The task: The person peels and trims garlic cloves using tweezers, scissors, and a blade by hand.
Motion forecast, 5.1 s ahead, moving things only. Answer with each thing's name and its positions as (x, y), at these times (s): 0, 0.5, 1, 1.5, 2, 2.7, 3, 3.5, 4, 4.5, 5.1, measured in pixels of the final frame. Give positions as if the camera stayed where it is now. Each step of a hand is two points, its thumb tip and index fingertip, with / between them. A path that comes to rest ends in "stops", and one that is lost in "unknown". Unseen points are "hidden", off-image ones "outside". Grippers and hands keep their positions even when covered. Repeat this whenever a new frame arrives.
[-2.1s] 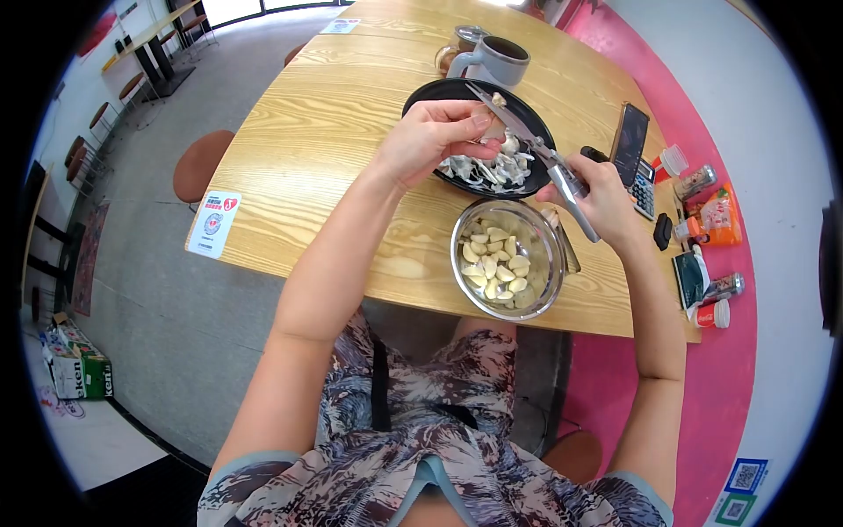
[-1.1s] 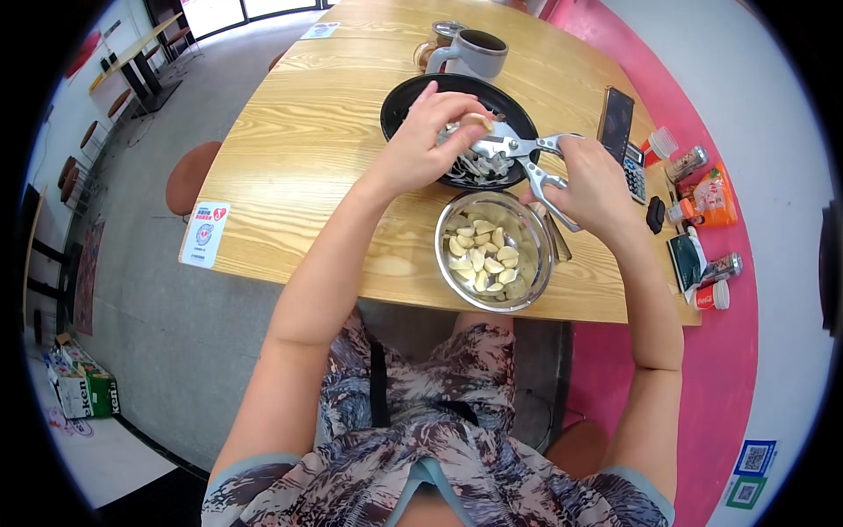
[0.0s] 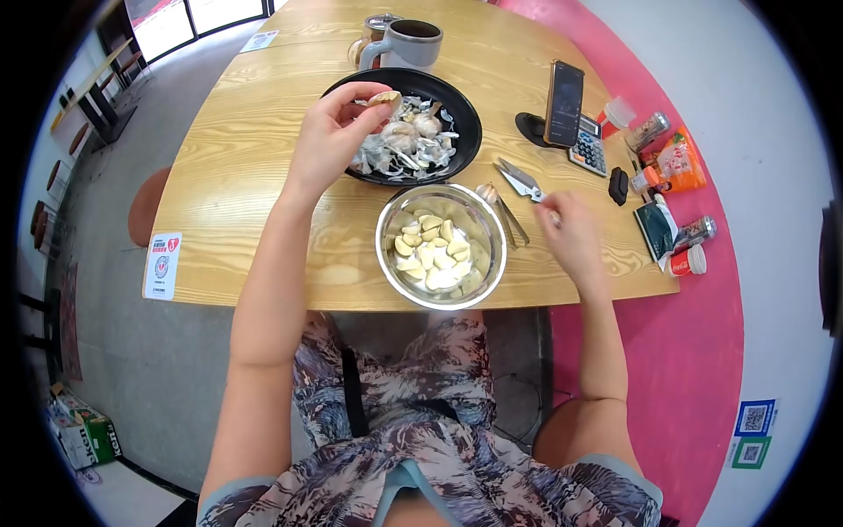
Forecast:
metal tweezers: (511, 221) (548, 158) (465, 96) (478, 94) (475, 103) (471, 102) (479, 102) (481, 102) (444, 117) (468, 106) (460, 116)
garlic clove with papery skin: (385, 100) (386, 99) (400, 114) (412, 120) (404, 113) (409, 114) (402, 112) (404, 111) (388, 90) (401, 106) (398, 106)
left hand: (385, 107)/(388, 96) (387, 110)/(392, 90) (399, 123)/(407, 104) (391, 126)/(409, 109) (395, 121)/(411, 102) (394, 120)/(413, 101) (398, 119)/(404, 99) (402, 119)/(406, 99) (387, 103)/(392, 82) (401, 116)/(412, 93) (400, 114)/(410, 95)
right hand: (535, 216)/(549, 206) (539, 182)/(533, 177) (437, 110)/(436, 94) (453, 101)/(452, 92) (444, 112)/(448, 94) (450, 110)/(450, 103) (447, 109)/(452, 90) (450, 105)/(450, 95) (433, 136)/(437, 125) (438, 112)/(437, 91) (432, 121)/(428, 105)

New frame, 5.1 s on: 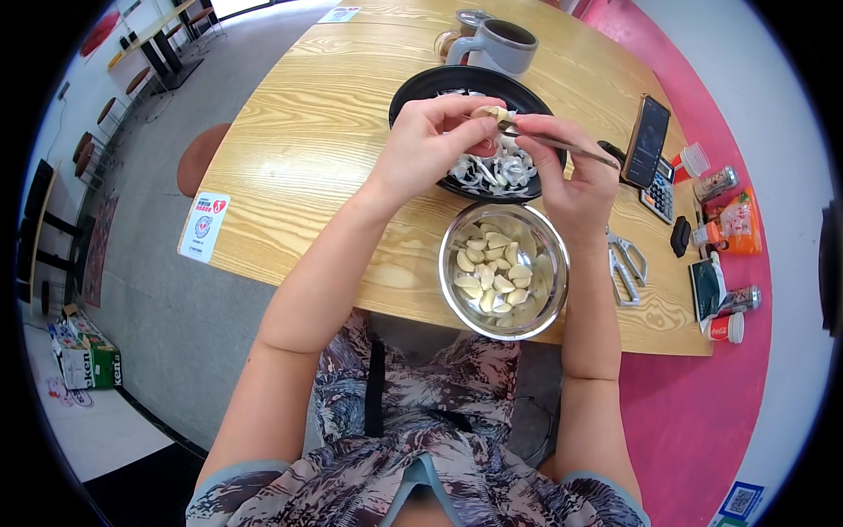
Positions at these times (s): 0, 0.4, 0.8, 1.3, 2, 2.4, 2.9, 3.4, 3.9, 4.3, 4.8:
metal tweezers: (561, 144) (561, 148) (557, 128) (540, 117) (565, 120) (564, 120) (559, 122) (537, 122) (574, 126) (563, 130) (537, 118)
garlic clove with papery skin: (491, 115) (457, 80) (471, 92) (493, 119) (490, 115) (486, 117) (480, 134) (474, 133) (465, 122) (466, 126) (479, 129)
small pale garlic clove: hidden hidden hidden hidden (524, 118) (519, 118) (512, 127) (505, 134) (536, 126) (537, 129) (509, 127)
left hand: (492, 124)/(505, 105) (452, 81)/(462, 71) (468, 101)/(477, 80) (488, 127)/(495, 105) (490, 130)/(499, 110) (495, 128)/(496, 111) (491, 144)/(491, 125) (488, 138)/(489, 126) (477, 123)/(478, 112) (485, 128)/(474, 120) (504, 142)/(501, 127)
right hand: (527, 140)/(527, 123) (529, 154)/(527, 138) (530, 138)/(535, 121) (505, 132)/(510, 116) (532, 123)/(530, 112) (529, 126)/(529, 111) (519, 133)/(522, 121) (514, 145)/(515, 130) (549, 131)/(542, 116) (557, 128)/(539, 131) (515, 136)/(514, 123)

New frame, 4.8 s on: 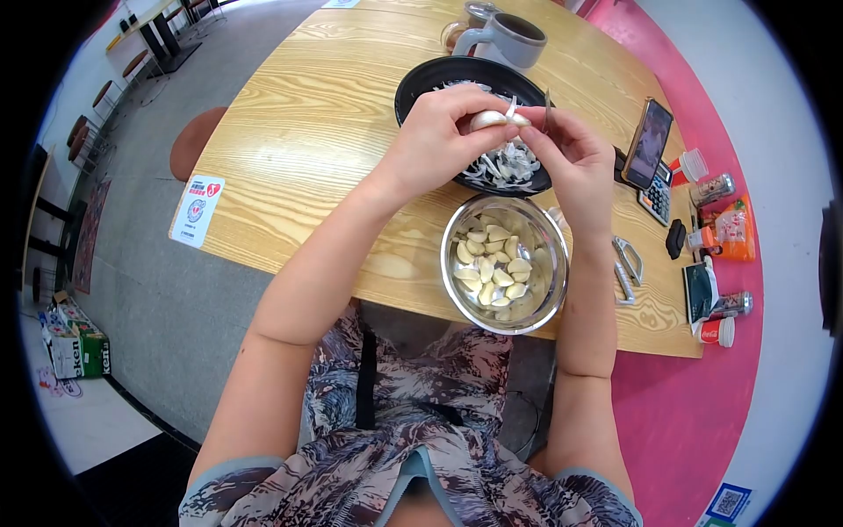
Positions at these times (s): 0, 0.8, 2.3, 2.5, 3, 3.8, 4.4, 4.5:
metal tweezers: (548, 113) (582, 116) (526, 142) (535, 108) (524, 86) (534, 89) (539, 96) (539, 96)
garlic clove with papery skin: (489, 120) (491, 125) (470, 107) (474, 100) (478, 100) (485, 85) (492, 91) (493, 92)
left hand: (513, 135)/(511, 120) (512, 139)/(512, 119) (483, 115)/(478, 93) (476, 110)/(481, 80) (489, 111)/(480, 95) (483, 91)/(486, 80) (486, 98)/(491, 91) (488, 100)/(492, 94)
right hand: (526, 129)/(524, 116) (559, 122)/(563, 119) (524, 152)/(518, 141) (538, 111)/(527, 105) (496, 104)/(498, 94) (498, 100)/(504, 90) (504, 106)/(513, 112) (509, 106)/(517, 113)

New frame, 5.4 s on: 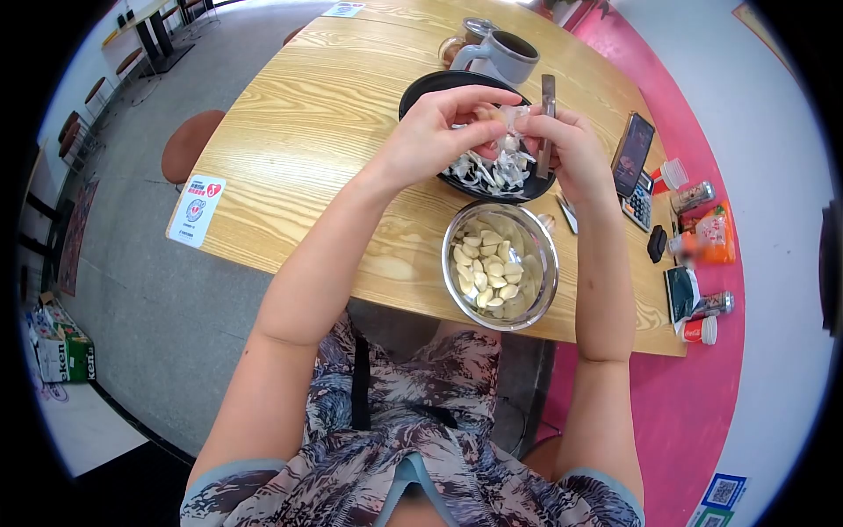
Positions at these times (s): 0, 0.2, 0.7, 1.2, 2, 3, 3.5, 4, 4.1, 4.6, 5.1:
metal tweezers: (547, 125) (560, 123) (510, 143) (567, 120) (558, 129) (668, 315) (691, 269) (681, 221) (677, 219) (654, 210) (629, 202)
garlic clove with papery skin: (490, 115) (483, 113) (463, 87) (463, 89) (462, 89) (459, 92) (456, 87) (460, 88) (463, 89) (476, 97) (485, 105)
left hand: (506, 130)/(514, 103) (496, 119)/(506, 100) (471, 89)/(470, 81) (472, 90)/(470, 82) (473, 92)/(470, 83) (464, 94)/(461, 85) (464, 88)/(461, 78) (468, 90)/(463, 80) (474, 93)/(470, 83) (477, 102)/(478, 89) (489, 116)/(488, 97)
right hand: (524, 119)/(521, 127) (538, 116)/(535, 126) (515, 156)/(517, 148) (547, 128)/(537, 117) (542, 138)/(534, 129) (664, 312)/(666, 314) (687, 274)/(691, 280) (685, 223)/(691, 214) (662, 202)/(663, 189) (641, 179)/(649, 156) (638, 185)/(638, 182)

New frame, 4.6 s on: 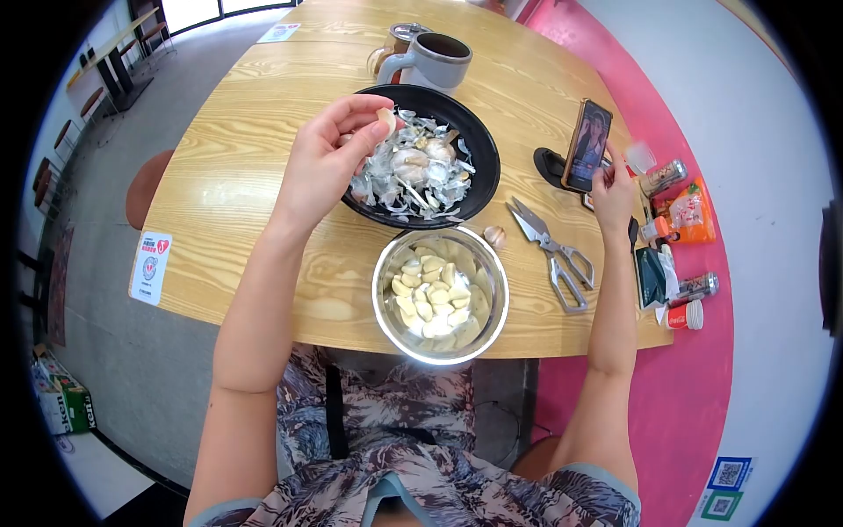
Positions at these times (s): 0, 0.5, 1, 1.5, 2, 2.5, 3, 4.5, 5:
metal tweezers: (619, 203) (590, 197) (590, 201) (590, 201) (591, 198) (591, 201) (595, 201) (589, 184) (602, 191)
left hand: (385, 126)/(389, 110) (401, 140)/(400, 117) stops
right hand: (599, 172)/(606, 145) (598, 178)/(598, 175) (597, 208)/(594, 189) (596, 210)/(596, 188) (594, 148)/(597, 114) (600, 164)/(603, 130) (608, 150)/(612, 119) (590, 199)/(592, 176) (602, 193)/(605, 173)

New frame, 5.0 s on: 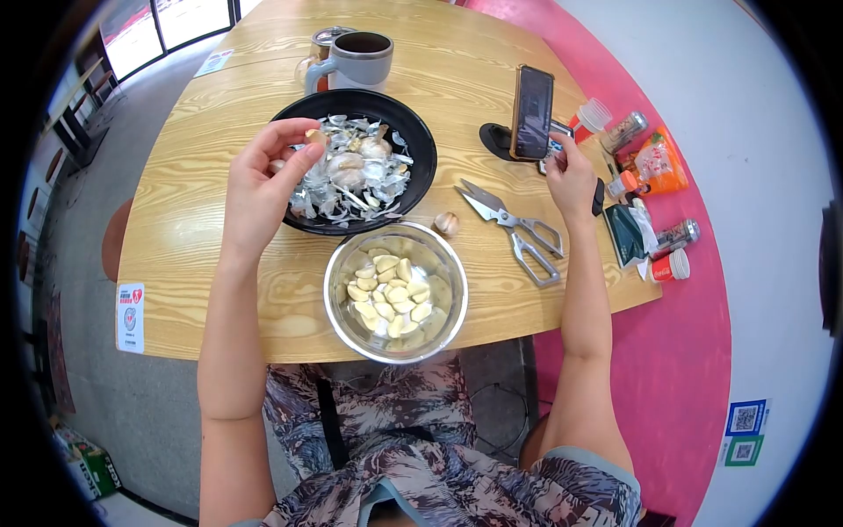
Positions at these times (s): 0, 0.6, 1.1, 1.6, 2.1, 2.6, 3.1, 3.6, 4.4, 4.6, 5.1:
metal tweezers: (553, 155) (508, 155) (419, 140) (409, 145) (441, 130) (425, 139) (411, 145) (431, 135) (428, 133) (415, 142) (434, 133)
garlic clove with papery skin: (316, 137) (324, 144) (338, 153) (343, 167) (339, 150) (345, 155) (339, 163) (339, 158) stops
left hand: (319, 148)/(317, 129) (327, 157)/(327, 135) (336, 170)/(337, 147) (342, 177)/(347, 154) (335, 164)/(344, 139) (342, 168)/(345, 145) (345, 176)/(332, 160) (341, 172)/(341, 152) (341, 171)/(336, 147) (342, 171)/(338, 155) (342, 171)/(336, 155)
right hand: (553, 158)/(552, 137) (498, 142)/(485, 149) (400, 147)/(396, 123) (381, 153)/(384, 137) (415, 132)/(417, 124) (392, 151)/(401, 124) (387, 151)/(389, 139) (410, 136)/(410, 129) (402, 140)/(408, 122) (391, 152)/(392, 132) (412, 133)/(410, 127)

